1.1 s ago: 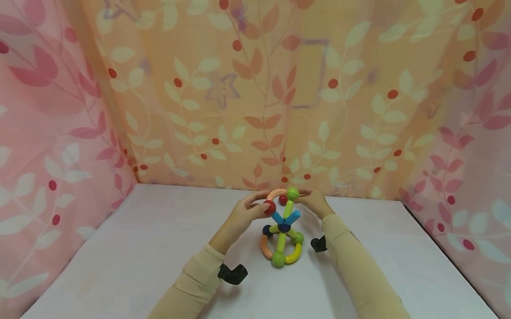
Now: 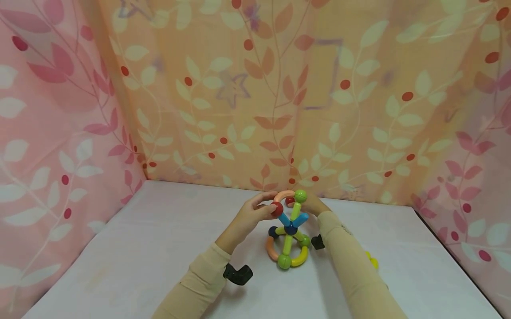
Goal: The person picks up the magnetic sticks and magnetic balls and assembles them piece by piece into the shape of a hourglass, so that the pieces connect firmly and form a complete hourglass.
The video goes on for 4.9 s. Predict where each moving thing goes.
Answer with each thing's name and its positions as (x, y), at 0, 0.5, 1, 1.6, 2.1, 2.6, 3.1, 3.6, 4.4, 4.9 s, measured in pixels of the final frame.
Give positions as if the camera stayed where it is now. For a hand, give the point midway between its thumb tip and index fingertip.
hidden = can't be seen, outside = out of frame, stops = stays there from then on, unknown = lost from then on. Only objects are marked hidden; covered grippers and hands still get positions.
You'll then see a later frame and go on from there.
red magnetic ball: (290, 201) (301, 203) (318, 207) (317, 210) stops
yellow curved magnetic stick: (374, 263) (374, 263) (374, 263) (374, 263) (374, 263) (374, 263) (374, 263) (374, 263) (369, 267) (351, 223)

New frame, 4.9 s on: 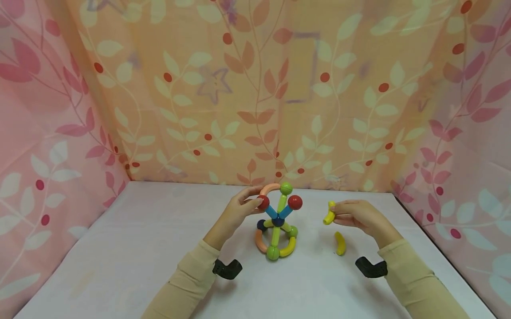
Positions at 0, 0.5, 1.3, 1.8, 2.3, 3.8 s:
yellow curved magnetic stick: (331, 214) (313, 189) (303, 192) (301, 195) (301, 195) (293, 190)
right hand: (330, 209) (312, 184) (300, 185) (298, 190) (304, 192) (291, 213)

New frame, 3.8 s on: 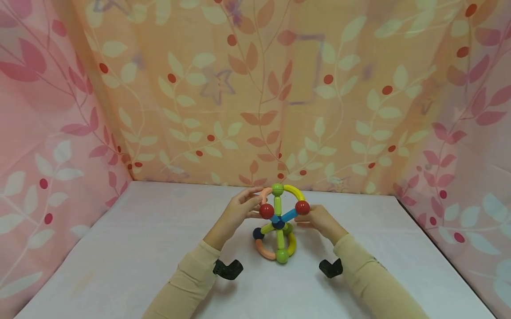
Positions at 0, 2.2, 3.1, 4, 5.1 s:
yellow curved magnetic stick: (343, 242) (343, 242) (330, 243) (302, 232) (287, 221)
right hand: (293, 215) (347, 230) (327, 240) (302, 226) (290, 218)

